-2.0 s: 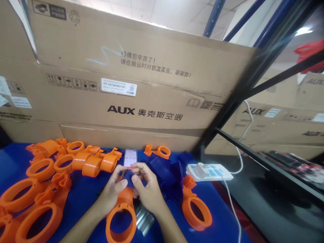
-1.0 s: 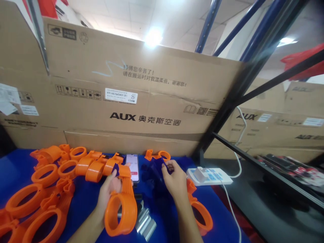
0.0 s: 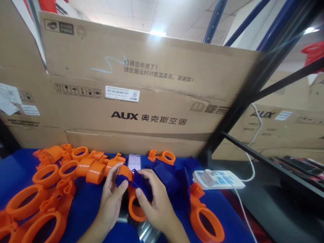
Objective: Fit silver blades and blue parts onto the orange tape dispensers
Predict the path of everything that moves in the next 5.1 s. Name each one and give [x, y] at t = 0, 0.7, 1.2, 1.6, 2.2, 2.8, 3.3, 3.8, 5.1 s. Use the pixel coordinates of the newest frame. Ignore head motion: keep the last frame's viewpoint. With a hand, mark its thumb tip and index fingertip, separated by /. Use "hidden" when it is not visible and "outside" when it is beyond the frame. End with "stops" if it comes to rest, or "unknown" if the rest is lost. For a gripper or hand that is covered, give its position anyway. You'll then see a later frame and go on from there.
orange tape dispenser: [133, 194] [131, 190] [125, 179] [125, 178] [136, 192] [100, 206] [74, 215] [74, 215] [64, 210]
orange tape dispenser: [86, 165] [86, 165] [86, 165] [86, 165] [86, 165] [86, 165] [86, 165] [85, 164] [148, 197]
small blue plastic guard: [122, 181] [122, 188] hidden hidden hidden hidden hidden hidden hidden
blue plastic plate: [142, 184] [141, 184] [130, 190] [130, 189] [145, 175] hidden hidden hidden hidden
left hand: [126, 178]/[119, 163] [127, 183]/[119, 164] [127, 180]/[118, 168] [125, 179]/[116, 170] [138, 199]/[129, 165] unknown
right hand: [139, 188]/[138, 172] [138, 189]/[138, 172] [129, 198]/[127, 182] [128, 197]/[127, 181] [150, 175]/[140, 166] [160, 181]/[143, 178] [154, 184]/[140, 182] [134, 193]/[125, 197] [157, 172]/[148, 168]

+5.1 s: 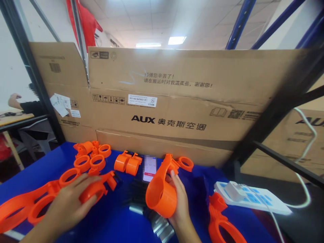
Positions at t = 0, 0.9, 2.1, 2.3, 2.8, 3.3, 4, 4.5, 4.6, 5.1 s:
orange tape dispenser: [96, 189] [111, 157] stops
orange tape dispenser: [163, 189] [163, 190] [131, 178] [133, 178] [131, 177] [131, 177] [141, 192] [142, 193] stops
left hand: [94, 191]/[100, 177] [116, 154]/[115, 150] [131, 157]/[131, 159] [135, 159]/[134, 161] [134, 157]/[133, 165] [132, 156]/[131, 162] [145, 169]/[147, 171] [146, 168]/[148, 170] [146, 169]/[148, 169] [148, 170]/[150, 172]
right hand: [171, 171]/[163, 168] [169, 170]/[163, 171] [155, 214]/[152, 204] [144, 222]/[145, 208] [136, 204]/[134, 203] [142, 201]/[140, 201] [163, 170]/[162, 167] [163, 172]/[161, 169] [163, 172]/[161, 169] [160, 172]/[159, 168]

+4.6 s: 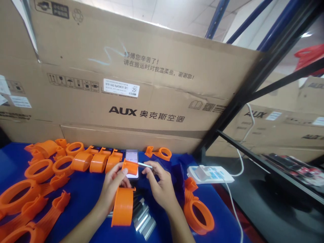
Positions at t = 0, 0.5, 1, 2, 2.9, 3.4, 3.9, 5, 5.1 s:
orange tape dispenser: [124, 198] [124, 200] [126, 193] [123, 189] [134, 201] [126, 201] [123, 195] [125, 198] [125, 197]
silver blade: [144, 165] [142, 165] [135, 159] hidden hidden hidden hidden hidden hidden
black roller: hidden hidden hidden hidden [138, 170] [128, 166] [123, 162] stops
left hand: [128, 167]/[130, 166] [130, 168]/[132, 169] [128, 166]/[130, 165] [124, 162]/[122, 171] [138, 175]/[138, 169] [127, 165]/[127, 173] [122, 161]/[123, 165] [125, 162]/[129, 165] [125, 162]/[128, 164]
right hand: [146, 168]/[144, 165] [143, 168]/[142, 163] [143, 168]/[140, 160] [143, 193]/[141, 188] [142, 176]/[137, 166] [159, 164]/[160, 156] [150, 178]/[151, 167] [136, 179]/[135, 171] [137, 177]/[135, 170]

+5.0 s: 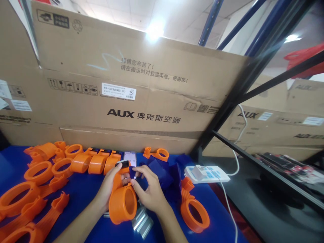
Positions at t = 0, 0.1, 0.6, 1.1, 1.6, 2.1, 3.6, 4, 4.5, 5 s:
orange tape dispenser: [123, 197] [122, 197] [122, 198] [122, 200] [122, 203] [121, 202] hidden [119, 199] [134, 192] [135, 193]
black roller: [124, 164] [123, 164] [124, 165] [127, 168] [127, 170] [125, 171] hidden hidden hidden hidden
small blue plastic guard: [133, 172] [132, 171] [138, 168] [133, 174] [131, 168] [131, 176] hidden [119, 164] [125, 168] [127, 170]
blue plastic plate: hidden hidden hidden hidden hidden hidden hidden hidden [139, 168] [145, 175]
left hand: [123, 163]/[126, 166] [122, 163]/[126, 165] [124, 164]/[127, 164] [128, 166]/[128, 169] [130, 172]/[129, 174] [127, 174]/[129, 174] unknown
right hand: [133, 178]/[132, 171] [134, 177]/[132, 169] [137, 174]/[138, 160] [136, 177]/[133, 167] [135, 180]/[135, 169] [134, 181]/[132, 174] [164, 160]/[165, 157] [163, 167]/[163, 166] [141, 170]/[144, 172] [146, 175]/[142, 165]

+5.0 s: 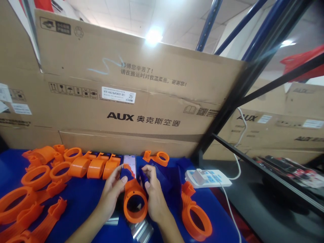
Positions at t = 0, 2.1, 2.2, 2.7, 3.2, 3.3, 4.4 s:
orange tape dispenser: [135, 198] [120, 176] [120, 176] [120, 176] [136, 190] [133, 190] [73, 190]
black roller: hidden hidden hidden hidden [138, 161] [136, 160] [101, 185]
blue plastic plate: [144, 180] [129, 186] [129, 186] [129, 185] [140, 175] [138, 174] hidden
left hand: [126, 174]/[126, 163] [126, 176]/[119, 165] [125, 176]/[119, 165] [124, 176]/[119, 165] [132, 187]/[131, 165] [132, 183]/[131, 164] [84, 178]/[91, 177]
right hand: [145, 179]/[142, 170] [126, 192]/[128, 175] [126, 192]/[128, 175] [126, 193]/[127, 176] [147, 172]/[142, 184] [147, 172]/[141, 181] [156, 174]/[142, 176]

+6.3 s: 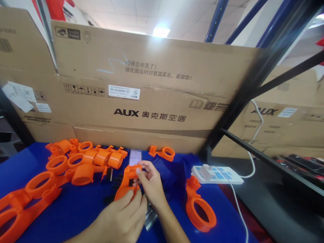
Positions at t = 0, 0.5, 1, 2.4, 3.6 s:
orange tape dispenser: [128, 188] [139, 189] hidden [121, 195] [128, 197]
left hand: [144, 217]/[147, 207] [138, 170]/[140, 163] unknown
right hand: [138, 167]/[139, 163] [148, 161]/[151, 154] [123, 201]/[121, 198] [144, 163]/[143, 164] [141, 164]/[141, 160]

